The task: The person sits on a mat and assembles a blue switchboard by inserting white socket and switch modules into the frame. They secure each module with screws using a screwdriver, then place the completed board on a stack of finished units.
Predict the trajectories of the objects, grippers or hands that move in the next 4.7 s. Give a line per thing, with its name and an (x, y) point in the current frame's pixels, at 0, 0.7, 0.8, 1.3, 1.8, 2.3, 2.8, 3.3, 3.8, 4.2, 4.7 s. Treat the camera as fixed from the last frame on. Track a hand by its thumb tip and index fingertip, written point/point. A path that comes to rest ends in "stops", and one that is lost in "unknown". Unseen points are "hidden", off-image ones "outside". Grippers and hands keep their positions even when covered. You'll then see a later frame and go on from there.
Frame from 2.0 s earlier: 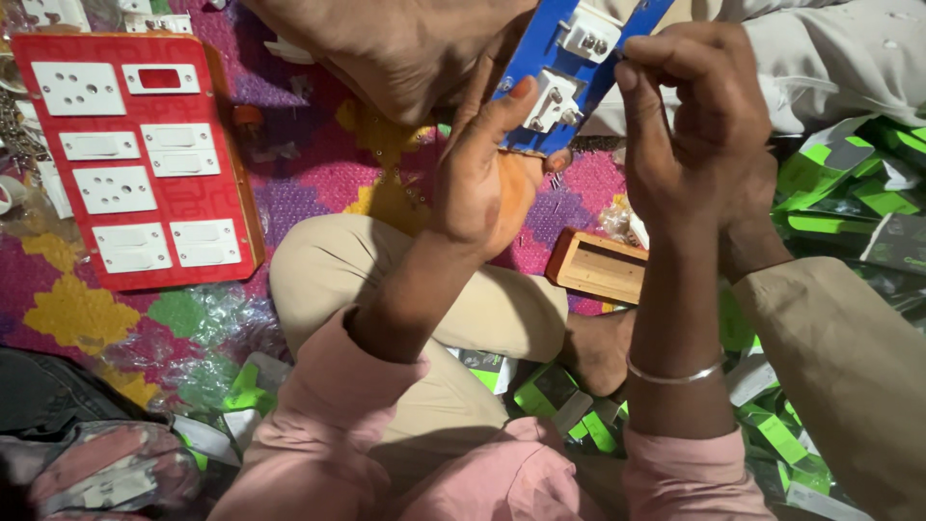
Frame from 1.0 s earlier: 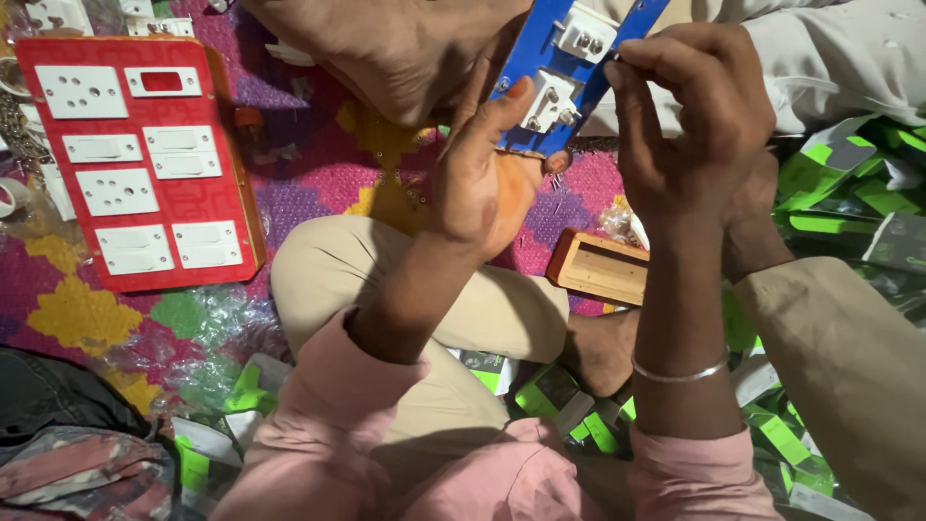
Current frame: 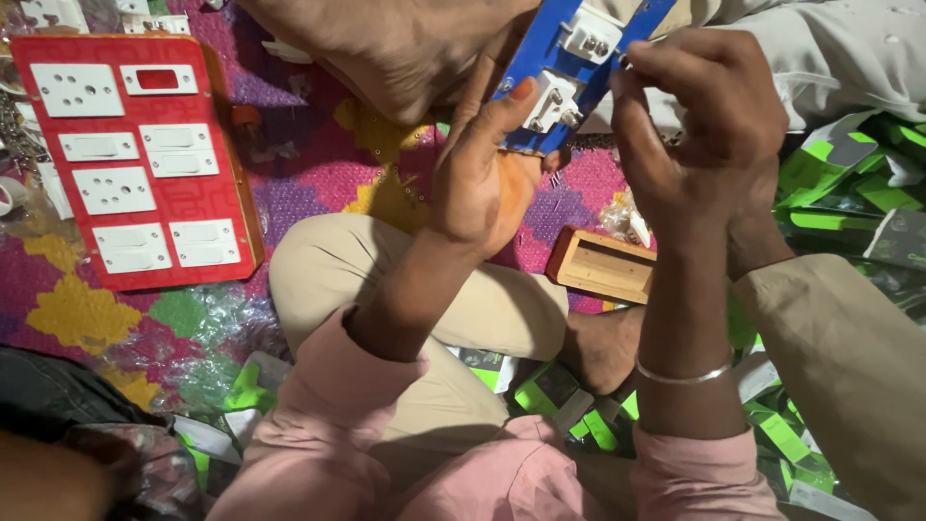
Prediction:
blue switchboard plate with white modules: (589, 36) (592, 39) (592, 40) (597, 42) (514, 36) (487, 44) (502, 24) (553, 25) (557, 29) stops
left hand: (517, 87)/(538, 31) (524, 93)/(538, 32) (525, 94)/(540, 34) (527, 97)/(537, 35) (453, 58)/(468, 20) (432, 54)/(431, 9) (446, 55)/outside (489, 75)/(496, 14) (494, 83)/(500, 24) (492, 82)/(499, 21) (495, 87)/(505, 28)
right hand: (625, 86)/(640, 57) (630, 80)/(643, 66) (631, 82)/(644, 68) (628, 70)/(648, 52) (492, 197)/(490, 191) (464, 190)/(461, 170) (505, 142)/(509, 135) (598, 71)/(616, 21) (594, 52)/(611, 34) (590, 51)/(611, 45) (600, 56)/(615, 43)

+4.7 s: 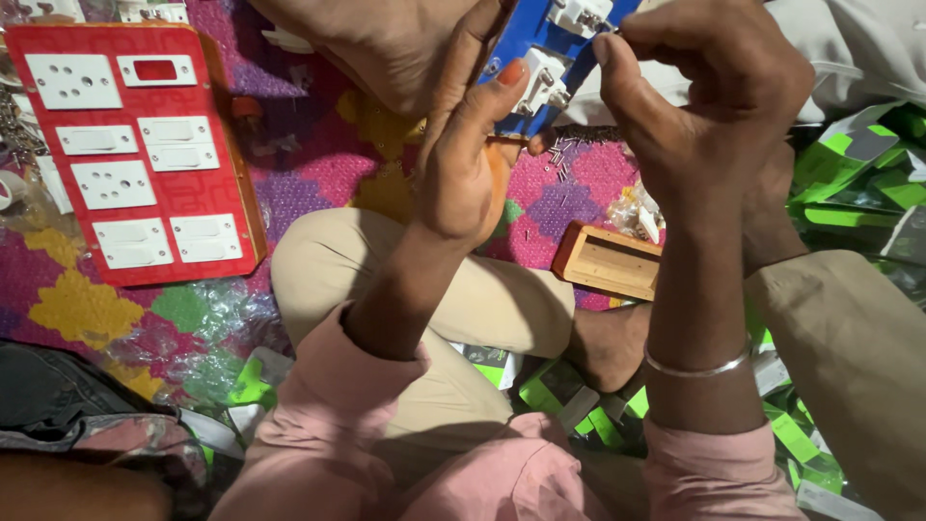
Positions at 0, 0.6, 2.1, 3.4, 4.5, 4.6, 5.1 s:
blue switchboard plate with white modules: (573, 22) (578, 25) outside outside (647, 12) (648, 13) (648, 1)
left hand: (504, 77)/(515, 15) (514, 79)/(521, 18) (490, 53)/(515, 2) (531, 100)/(549, 31) (557, 120)/(585, 43) (559, 120)/(588, 41) (545, 115)/(570, 43)
right hand: (615, 44)/(631, 31) (614, 52)/(632, 35) (597, 47)/(614, 5) (596, 55)/(616, 37) (624, 69)/(628, 59) (631, 65)/(622, 70) (623, 68)/(625, 63)

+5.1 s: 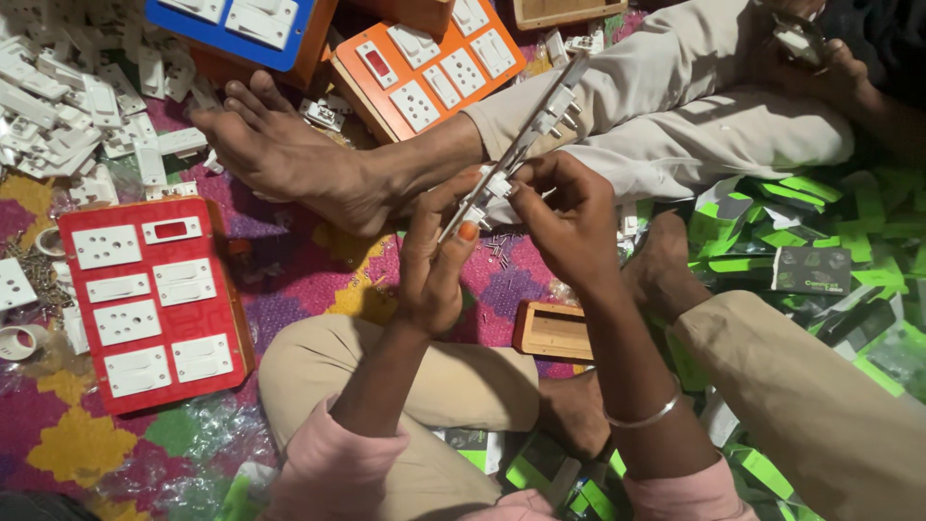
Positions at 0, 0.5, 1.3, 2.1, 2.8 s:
left hand: (465, 229)/(473, 180) (468, 230)/(475, 182) (469, 231)/(480, 182) (461, 222)/(466, 173) (443, 211)/(457, 160)

